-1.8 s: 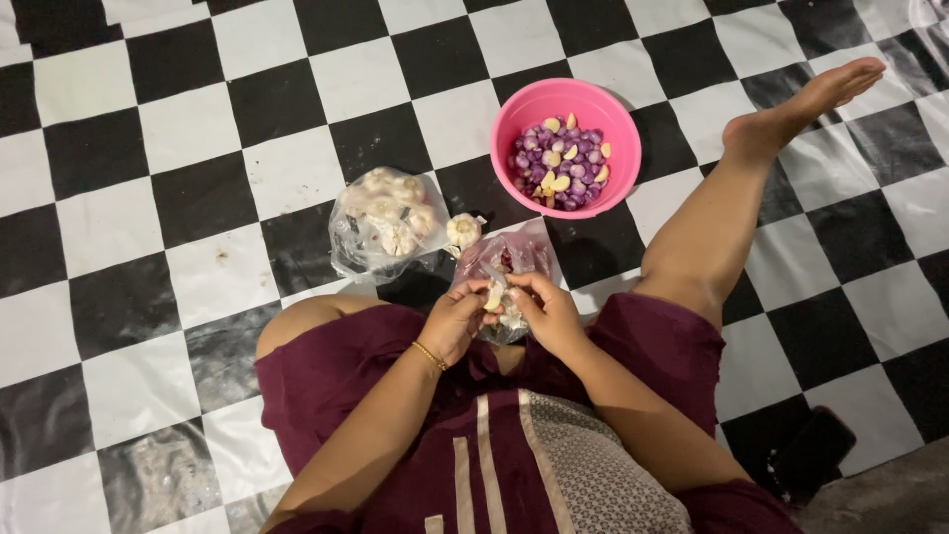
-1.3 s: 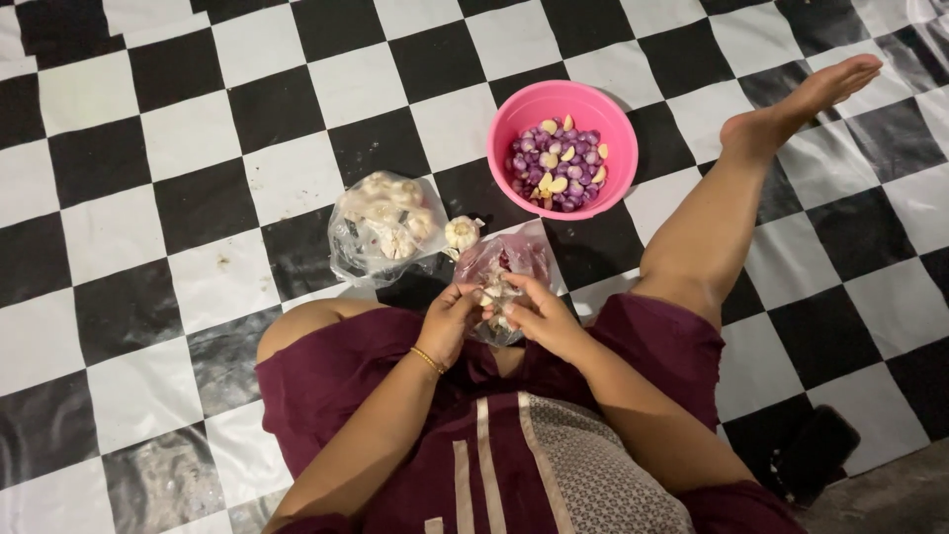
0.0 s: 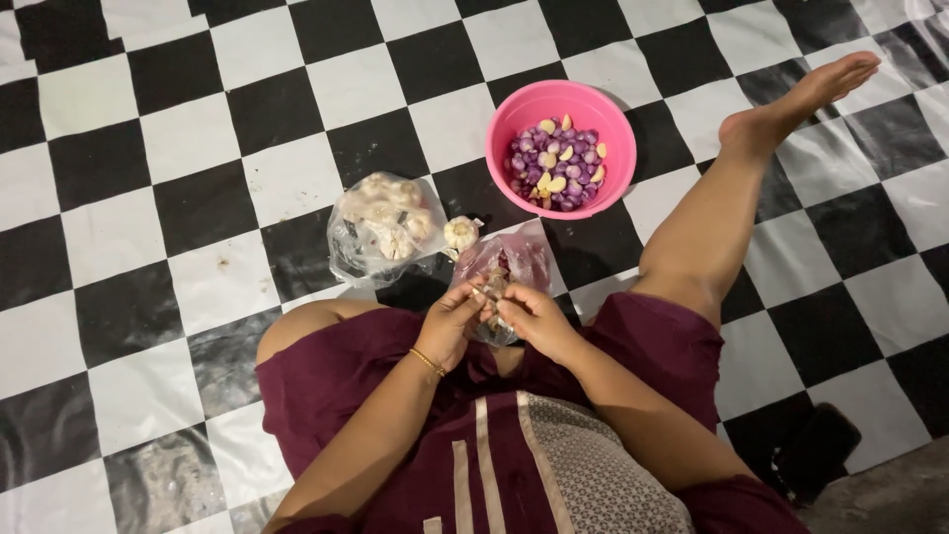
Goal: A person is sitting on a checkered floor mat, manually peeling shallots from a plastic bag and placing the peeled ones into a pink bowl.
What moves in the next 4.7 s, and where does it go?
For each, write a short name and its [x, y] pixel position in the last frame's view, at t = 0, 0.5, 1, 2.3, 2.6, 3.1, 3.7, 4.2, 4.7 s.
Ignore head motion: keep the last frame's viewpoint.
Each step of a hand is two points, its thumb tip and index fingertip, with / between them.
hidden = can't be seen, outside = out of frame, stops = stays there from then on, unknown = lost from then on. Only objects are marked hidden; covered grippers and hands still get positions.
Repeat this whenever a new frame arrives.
small knife with pink handle: [491, 294] [512, 285] hidden [507, 284] [517, 281] [512, 316] [511, 287] [509, 283] [532, 279]
left hand: [484, 295]/[486, 277] [485, 299]/[476, 278] [500, 311]/[479, 299] [488, 300]/[484, 284] [480, 294]/[474, 279] [492, 305]/[477, 289] [482, 293]/[474, 283] stops
right hand: [500, 303]/[501, 302] [517, 290]/[507, 292] [506, 302]/[495, 288] [514, 290]/[501, 279] [528, 283]/[519, 268] [507, 299]/[497, 284] [515, 288]/[508, 277] [517, 289]/[506, 276] [497, 308]/[511, 295]

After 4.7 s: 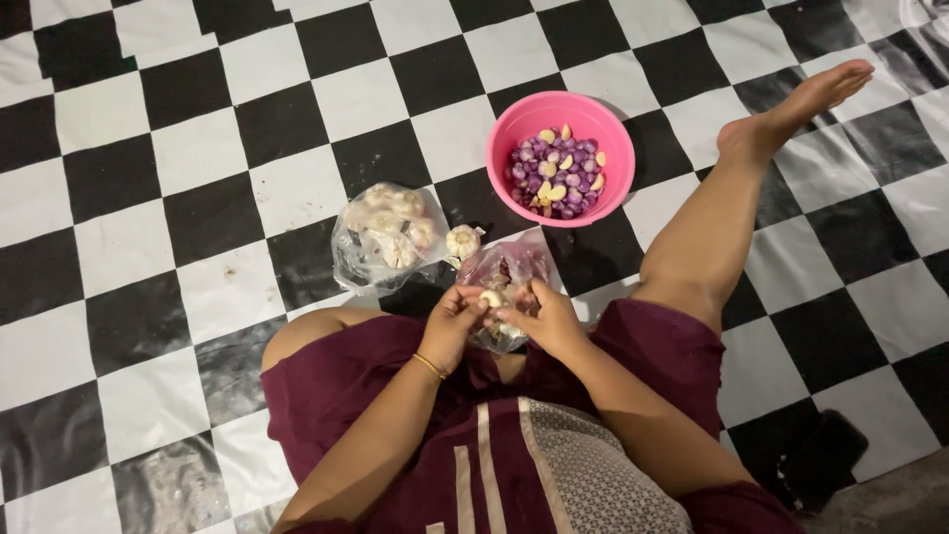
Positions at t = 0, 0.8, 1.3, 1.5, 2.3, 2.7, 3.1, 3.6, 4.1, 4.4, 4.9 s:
small knife with pink handle: [535, 285] [575, 277] [566, 283] [559, 286] [525, 300] [558, 311] [602, 278] [605, 270] [592, 264] [560, 287] [520, 297]
garlic bulb: [463, 242] [464, 242] [475, 222] [487, 262] [504, 300] [529, 285] [593, 253] stops
garlic clove: hidden hidden hidden hidden hidden [486, 298] [418, 264] [438, 275] [460, 287] [475, 295] [486, 296]
left hand: [485, 303]/[482, 292] [453, 254]/[456, 245] [468, 238]/[466, 215] [466, 256]/[477, 251] [499, 315]/[498, 292] [485, 309]/[496, 283] [430, 258]/[426, 260] [448, 265]/[449, 268] [488, 303]/[494, 296] [497, 297]/[486, 290] [498, 310]/[492, 278]
right hand: [501, 314]/[515, 301] [557, 259]/[549, 250] [550, 276]/[542, 265] [529, 279]/[530, 264] [508, 318]/[519, 296] [544, 287]/[539, 293] [593, 259]/[595, 256] [595, 263]/[602, 263] [579, 260]/[582, 243] [542, 291]/[539, 270] [497, 321]/[506, 288]

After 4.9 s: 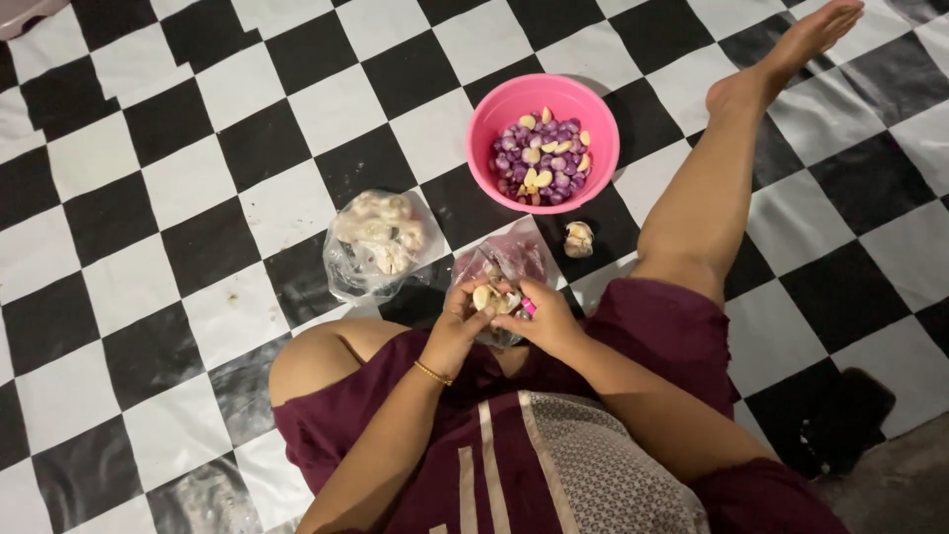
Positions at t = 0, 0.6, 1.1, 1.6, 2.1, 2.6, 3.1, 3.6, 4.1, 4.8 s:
small knife with pink handle: [516, 295] [526, 286] [510, 288] [526, 283] [509, 293] [493, 303] [481, 306] [481, 303] [487, 292] [517, 313]
garlic clove: [482, 298] [455, 289] [481, 299] [474, 303] [472, 290] [479, 295] [482, 297] [486, 299] [485, 301] [483, 292]
brownish unpeeled garlic clove: hidden [468, 286] [498, 299] [509, 290] [532, 271] [555, 253] stops
left hand: [494, 311]/[486, 279] [464, 293]/[448, 276] [493, 306]/[478, 287] [482, 308]/[485, 309] [480, 298]/[484, 290] [483, 309]/[488, 316] [484, 313]/[485, 323] [485, 314]/[488, 317] [496, 308]/[491, 296] [471, 295]/[480, 274]
right hand: [495, 322]/[501, 288] [509, 299]/[510, 293] [490, 314]/[499, 312] [514, 302]/[513, 292] [536, 267]/[543, 282] [500, 312]/[489, 291] [498, 315]/[495, 297] [492, 313]/[493, 299] [498, 303]/[498, 293] [505, 285]/[507, 301]

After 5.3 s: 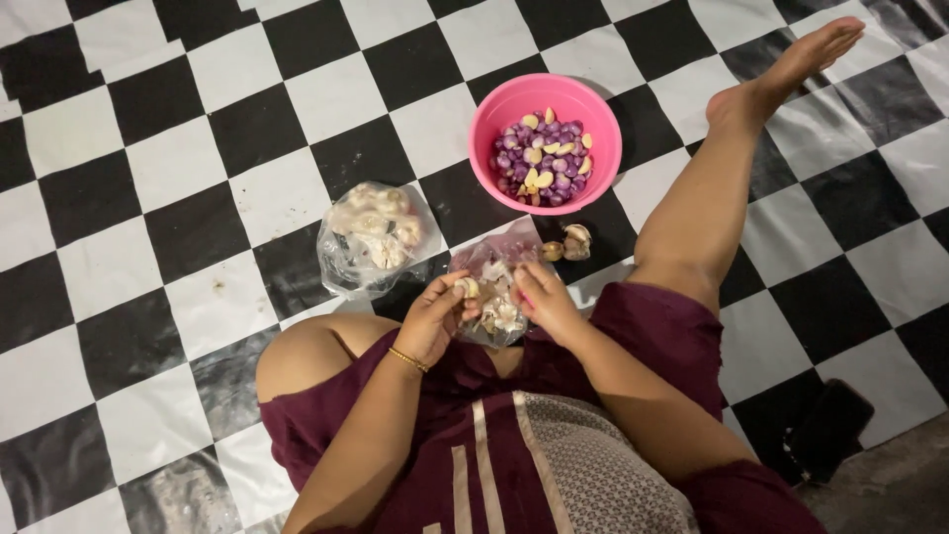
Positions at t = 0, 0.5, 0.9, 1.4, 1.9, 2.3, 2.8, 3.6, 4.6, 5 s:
small knife with pink handle: [522, 295] [484, 294] [504, 281] [484, 290] [502, 279] [508, 291] [475, 295] [506, 283] [513, 308] [500, 293]
left hand: [461, 287]/[468, 271] [460, 288]/[462, 288] [462, 289]/[460, 286] [470, 291]/[462, 282] [485, 311]/[479, 287] [470, 299]/[466, 276] [470, 295]/[467, 281] [481, 306]/[472, 280] [478, 302]/[470, 278] [487, 308]/[472, 283]
right hand: [521, 271]/[513, 271] [486, 302]/[474, 283] [493, 292]/[481, 278] [497, 295]/[482, 286] [502, 283]/[497, 270] [507, 291]/[499, 290] [491, 307]/[478, 286] [510, 285]/[497, 271] [506, 284]/[495, 273] [496, 296]/[487, 282]

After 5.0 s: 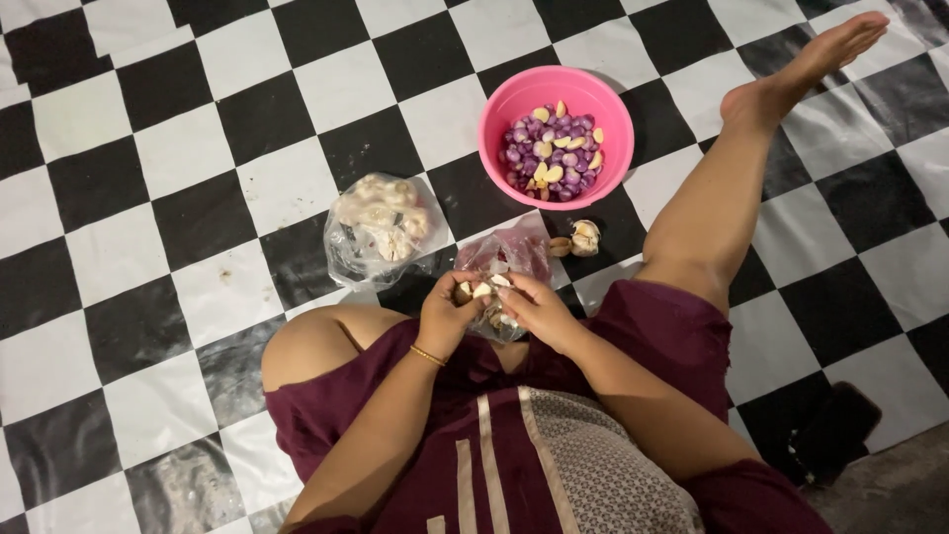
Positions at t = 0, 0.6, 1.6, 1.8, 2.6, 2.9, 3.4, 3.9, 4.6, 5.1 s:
small knife with pink handle: [506, 288] [519, 306] [503, 306] [505, 305] [524, 304] [531, 287] [575, 236] hidden hidden hidden
garlic clove: [482, 291] [485, 288] [481, 283] [481, 283] [481, 282] [474, 279] [549, 208] hidden hidden hidden
left hand: [492, 303]/[477, 277] [477, 289]/[479, 280] [477, 288]/[476, 275] [477, 286]/[477, 274] [476, 285]/[475, 274] [473, 280]/[471, 271] [473, 281]/[479, 277] [518, 357]/[513, 357] [512, 312]/[513, 310] [522, 279]/[524, 271]
right hand: [502, 291]/[493, 277] [510, 282]/[500, 274] [505, 290]/[492, 275] [508, 289]/[492, 277] [519, 278]/[504, 264] [507, 294]/[510, 287] [551, 224]/[553, 223] [771, 75]/[862, 14] [812, 54]/[875, 4] [850, 33]/outside

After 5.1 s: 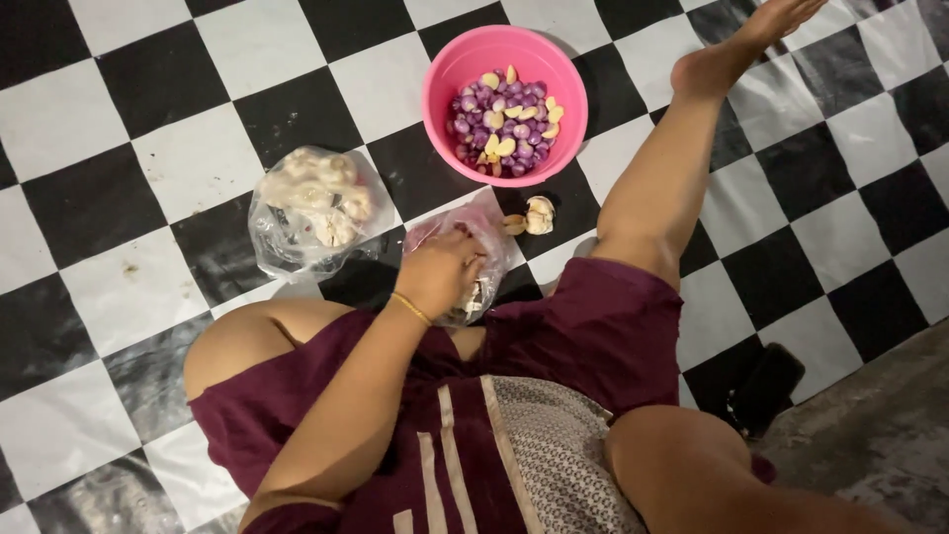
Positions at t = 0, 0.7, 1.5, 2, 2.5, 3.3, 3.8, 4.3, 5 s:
small knife with pink handle: hidden [557, 284] [434, 314] [431, 309] [457, 283] [461, 286] [461, 291] [476, 304] [474, 290]
garlic clove: hidden [439, 299] [431, 301] [436, 307] [441, 291] [443, 289] [441, 289] [441, 285] [425, 281]
left hand: [478, 263]/[479, 253] [430, 289]/[438, 270] [434, 279]/[438, 294] [432, 279]/[431, 299] [447, 299]/[443, 282] [450, 306]/[437, 283] [450, 303]/[438, 284] [440, 298]/[439, 277] [417, 278]/[419, 266]
right hand: [801, 12]/outside [587, 260]/[551, 255] [453, 322]/[439, 298] [450, 317]/[438, 301] [466, 287]/[455, 275] [468, 285]/[456, 274] [461, 293]/[448, 274] [467, 281]/[451, 274] [469, 284]/[467, 292]

